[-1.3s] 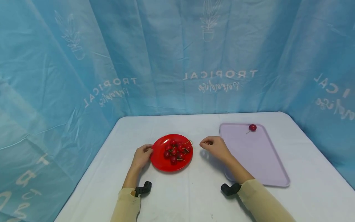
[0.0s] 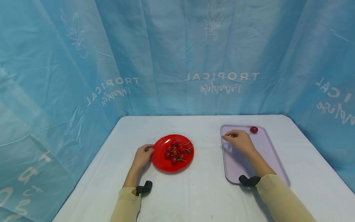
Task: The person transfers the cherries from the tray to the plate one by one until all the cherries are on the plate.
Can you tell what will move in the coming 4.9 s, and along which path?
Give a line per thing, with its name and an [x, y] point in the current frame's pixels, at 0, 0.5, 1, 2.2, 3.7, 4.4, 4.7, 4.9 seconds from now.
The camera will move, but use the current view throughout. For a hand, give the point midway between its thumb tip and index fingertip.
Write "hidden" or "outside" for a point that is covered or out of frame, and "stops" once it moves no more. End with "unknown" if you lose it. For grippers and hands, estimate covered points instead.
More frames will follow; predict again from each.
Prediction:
dark red cherry with stem: [254, 130] [254, 130] [254, 130] [254, 130] [255, 128] [248, 130] [247, 128] [244, 127]
right hand: [225, 136] [238, 135] [246, 137] [251, 137] [258, 134] [257, 134] [255, 132] [253, 131]

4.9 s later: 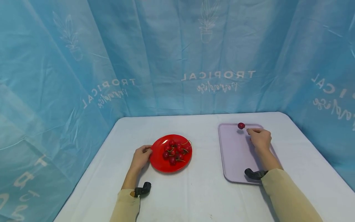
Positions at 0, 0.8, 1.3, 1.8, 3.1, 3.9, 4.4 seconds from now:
dark red cherry with stem: [241, 126] [226, 123] [209, 127] [195, 133] [166, 155] [163, 163] [163, 163]
right hand: [250, 130] [235, 126] [219, 129] [204, 134] [178, 154] [173, 160] [181, 153]

